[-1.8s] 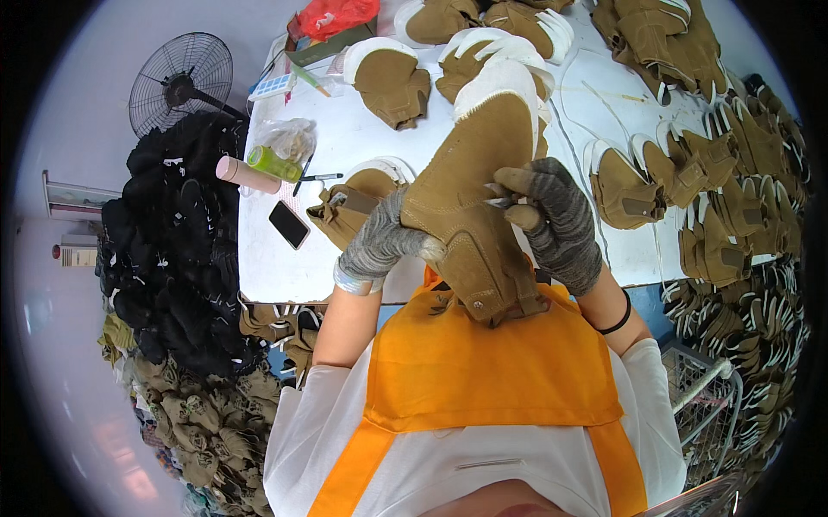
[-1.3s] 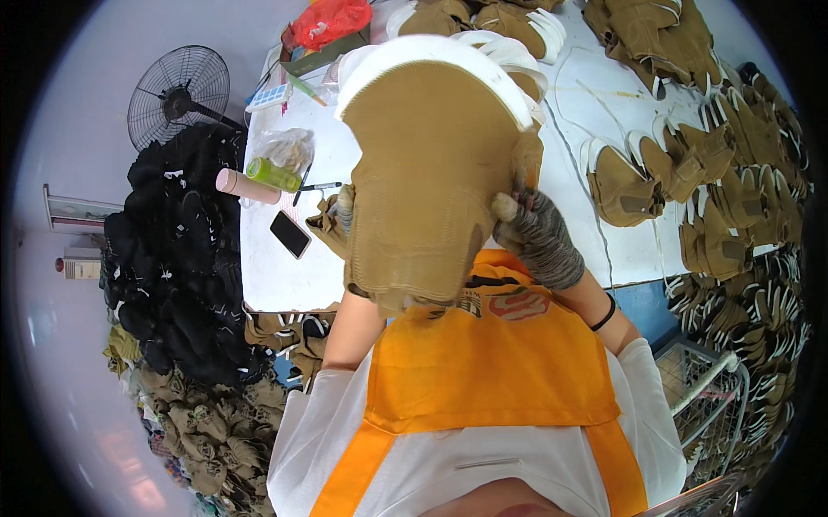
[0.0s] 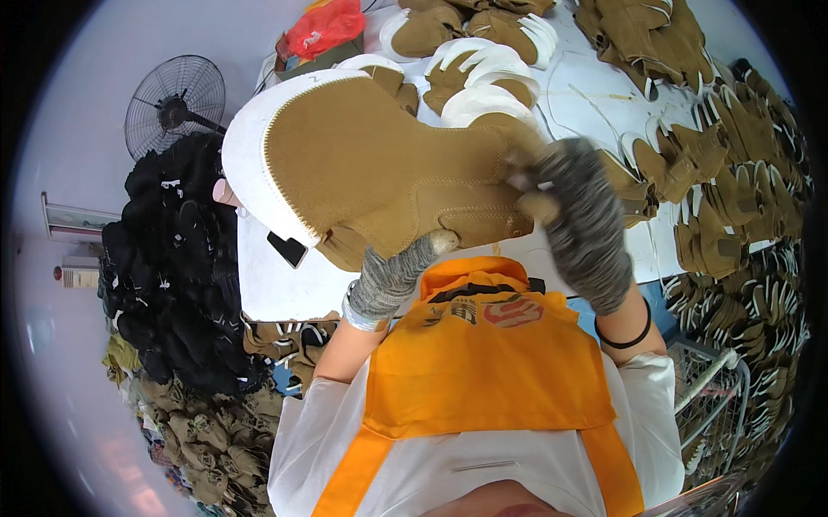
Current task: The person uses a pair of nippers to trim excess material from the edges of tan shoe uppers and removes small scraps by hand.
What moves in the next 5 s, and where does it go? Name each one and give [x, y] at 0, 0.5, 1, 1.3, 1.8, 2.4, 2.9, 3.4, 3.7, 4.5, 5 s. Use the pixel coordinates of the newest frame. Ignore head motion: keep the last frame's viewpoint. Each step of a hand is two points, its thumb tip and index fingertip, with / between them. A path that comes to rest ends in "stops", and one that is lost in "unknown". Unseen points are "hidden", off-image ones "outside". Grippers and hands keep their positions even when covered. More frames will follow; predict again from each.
tan shoe upper with white sole lining: [382, 168] [384, 181] [407, 170] [401, 167] [402, 164] [379, 172] [386, 182] [399, 190] [401, 195] [417, 199] [474, 152]
pink-handled thread nippers: [520, 178] [489, 199] [503, 192] [496, 205] [487, 224] [497, 223] [542, 201] [497, 212] [495, 215] [543, 175] [569, 154]
left hand: [450, 248]/[433, 197] [448, 259]/[435, 202] [451, 242]/[433, 190] [436, 242]/[419, 191] [457, 243]/[441, 200] [452, 243]/[445, 213] [448, 254]/[439, 221] [452, 274]/[443, 228] [447, 276]/[443, 225] [398, 248]/[402, 203] [391, 198]/[404, 173]
right hand: [529, 191]/[522, 145] [499, 215]/[487, 173] [513, 204]/[498, 178] [547, 169]/[545, 137] [494, 213]/[495, 203] [502, 210]/[498, 198] [526, 196]/[522, 159] [513, 230]/[500, 189] [520, 229]/[503, 193] [515, 190]/[489, 186] [548, 154]/[531, 158]

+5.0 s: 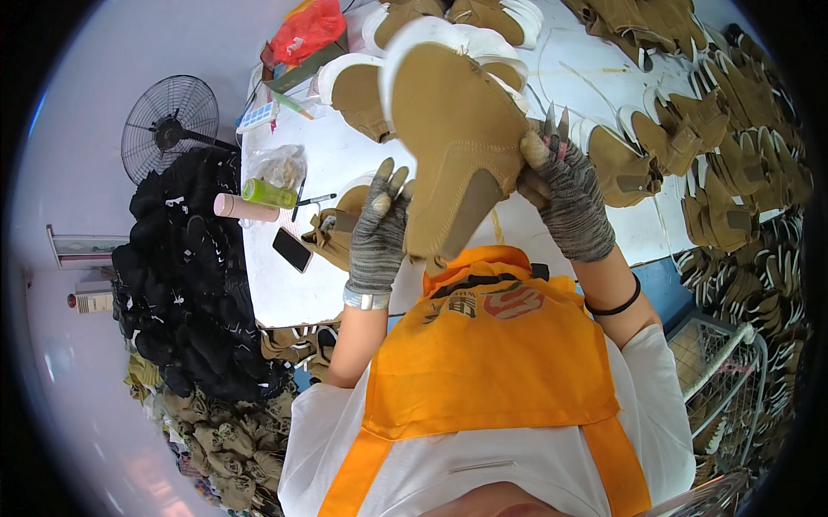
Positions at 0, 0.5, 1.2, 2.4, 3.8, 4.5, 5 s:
tan shoe upper with white sole lining: [455, 142] [468, 134] [457, 165] [464, 234] [347, 309] [341, 285] [341, 285]
pink-handled thread nippers: [556, 134] [548, 149] [536, 152] hidden hidden hidden hidden
black smartphone: [292, 249] [292, 249] [292, 249] [292, 249] [269, 256] [283, 269] [283, 269]
left hand: [380, 197]/[392, 170] [420, 225]/[412, 202] [435, 225]/[420, 191] [434, 260]/[397, 220] [300, 293]/[307, 295] [296, 263]/[301, 259] [286, 242]/[293, 245]
right hand: [533, 137]/[518, 142] [518, 146]/[508, 133] [507, 156]/[499, 141] [532, 198]/[522, 196] [309, 268]/[305, 232] [298, 240]/[300, 234] [301, 238]/[301, 233]

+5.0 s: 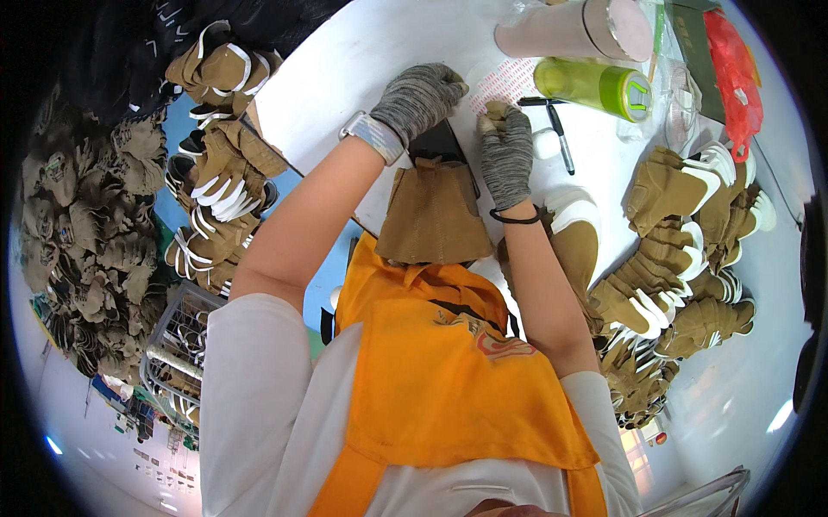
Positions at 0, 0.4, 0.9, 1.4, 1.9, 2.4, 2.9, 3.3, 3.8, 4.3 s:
left hand: [467, 91]/[452, 87] [463, 99]/[448, 92] [465, 100]/[455, 94] [465, 98]/[455, 93] [462, 95]/[452, 85] [470, 113]/[471, 95] [478, 203]/[488, 188] [510, 276]/[514, 255] [519, 272]/[524, 245] [459, 206]/[429, 156]
right hand: [486, 118]/[490, 109] [476, 109]/[477, 105] [483, 110]/[483, 108] [480, 104]/[483, 106] [481, 106]/[483, 104] [491, 121]/[484, 117] [516, 205]/[504, 199] [562, 302]/[551, 269] [554, 291]/[566, 282] [581, 302]/[578, 282]

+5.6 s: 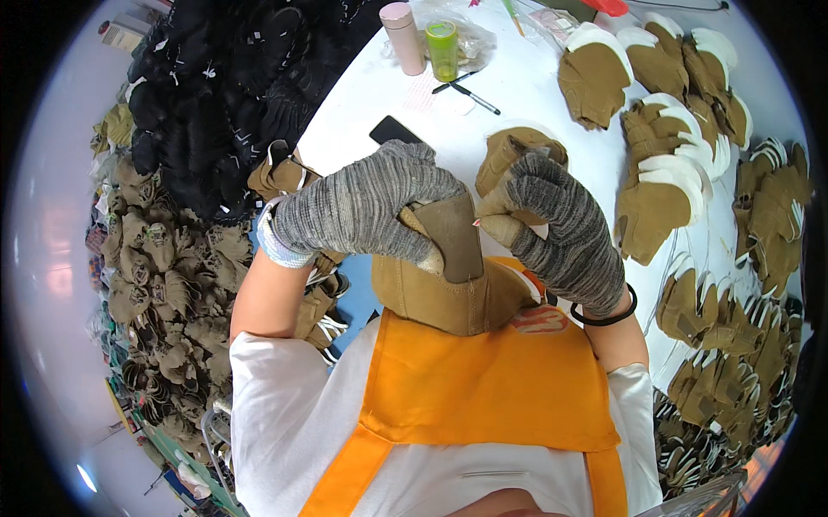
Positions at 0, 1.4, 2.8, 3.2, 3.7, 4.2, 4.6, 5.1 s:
tan shoe upper with white sole lining: [446, 269] [499, 307] [526, 319] [525, 321] [517, 316] [521, 318] [521, 320] [517, 315]
tiny red and white arrow sticker: [476, 222] [540, 284] [582, 311] [576, 310] [574, 306] [572, 302] stops
left hand: [437, 271]/[460, 198] [519, 322]/[548, 262] [565, 323]/[582, 285] [563, 329]/[577, 290] [564, 320]/[581, 279] [559, 313]/[571, 280] [560, 311]/[567, 283] [564, 280]/[577, 273]
right hand: [494, 234]/[491, 206] [570, 267]/[561, 225] [589, 317]/[596, 298] [601, 323]/[605, 301] [577, 303]/[590, 276] [596, 299]/[589, 273] [597, 299]/[585, 282] [586, 320]/[598, 305]

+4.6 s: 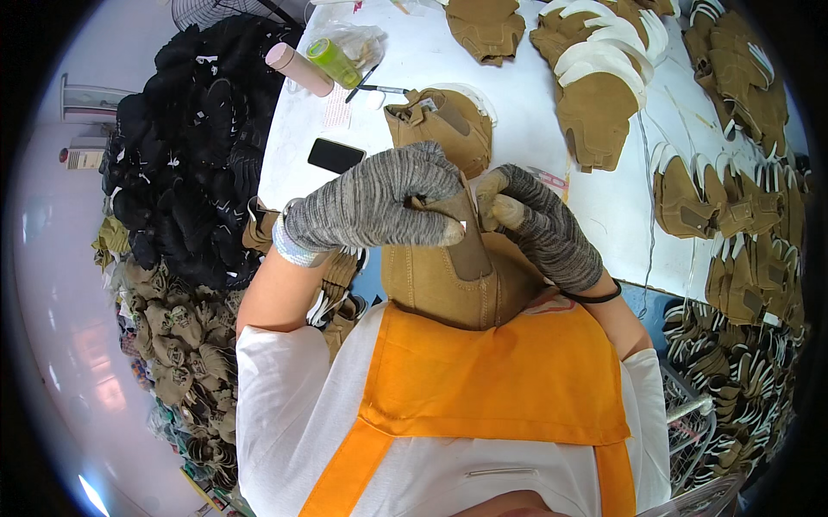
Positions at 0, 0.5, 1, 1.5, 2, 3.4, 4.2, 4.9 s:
tan shoe upper with white sole lining: [459, 269] [448, 265] [443, 267] [449, 267] [467, 265] [489, 261] [416, 264] [343, 257]
tiny red and white arrow sticker: [463, 226] [461, 220] [459, 214] [470, 210] [496, 212] [524, 212] hidden hidden
left hand: [451, 239]/[458, 209] [440, 206]/[461, 194] [430, 201]/[460, 195] [445, 198]/[472, 190] [471, 199]/[496, 188] [491, 200]/[515, 196] [390, 214]/[387, 203] [326, 267]/[324, 221]
right hand: [494, 210]/[480, 199] [483, 237]/[483, 214] [476, 235]/[486, 212] [479, 232]/[488, 213] [505, 229]/[510, 213] [536, 227]/[537, 214] [583, 271]/[578, 262] [419, 155]/[425, 153]

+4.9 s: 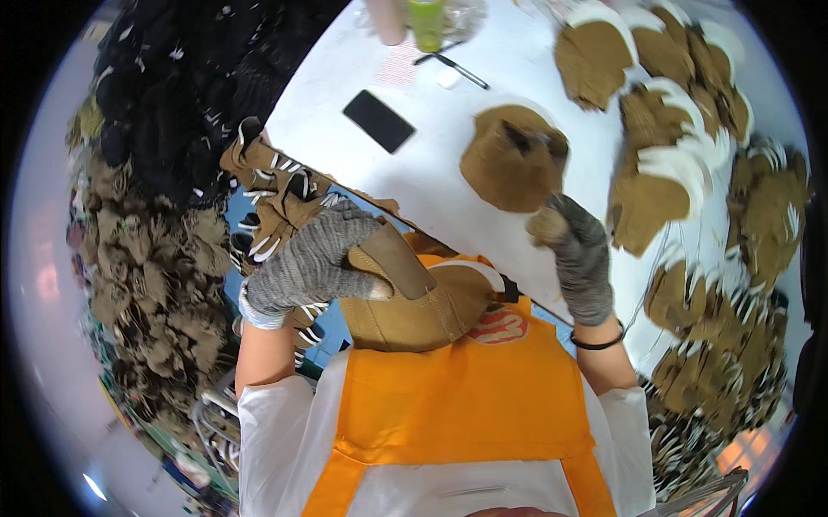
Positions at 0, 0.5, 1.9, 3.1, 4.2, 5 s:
tan shoe upper with white sole lining: [411, 295] [362, 196] [428, 154] [429, 151] [389, 154] [389, 175]
left hand: [388, 301]/[393, 238] [354, 143]/[359, 146] [404, 95]/[403, 101] [403, 92]/[405, 99] [388, 152]/[394, 79] [386, 173]/[402, 97]
right hand: [544, 221]/[539, 212] [414, 89]/[414, 79] [410, 89]/[411, 87] [411, 83]/[411, 81] [433, 130]/[436, 121] [422, 163]/[419, 144]

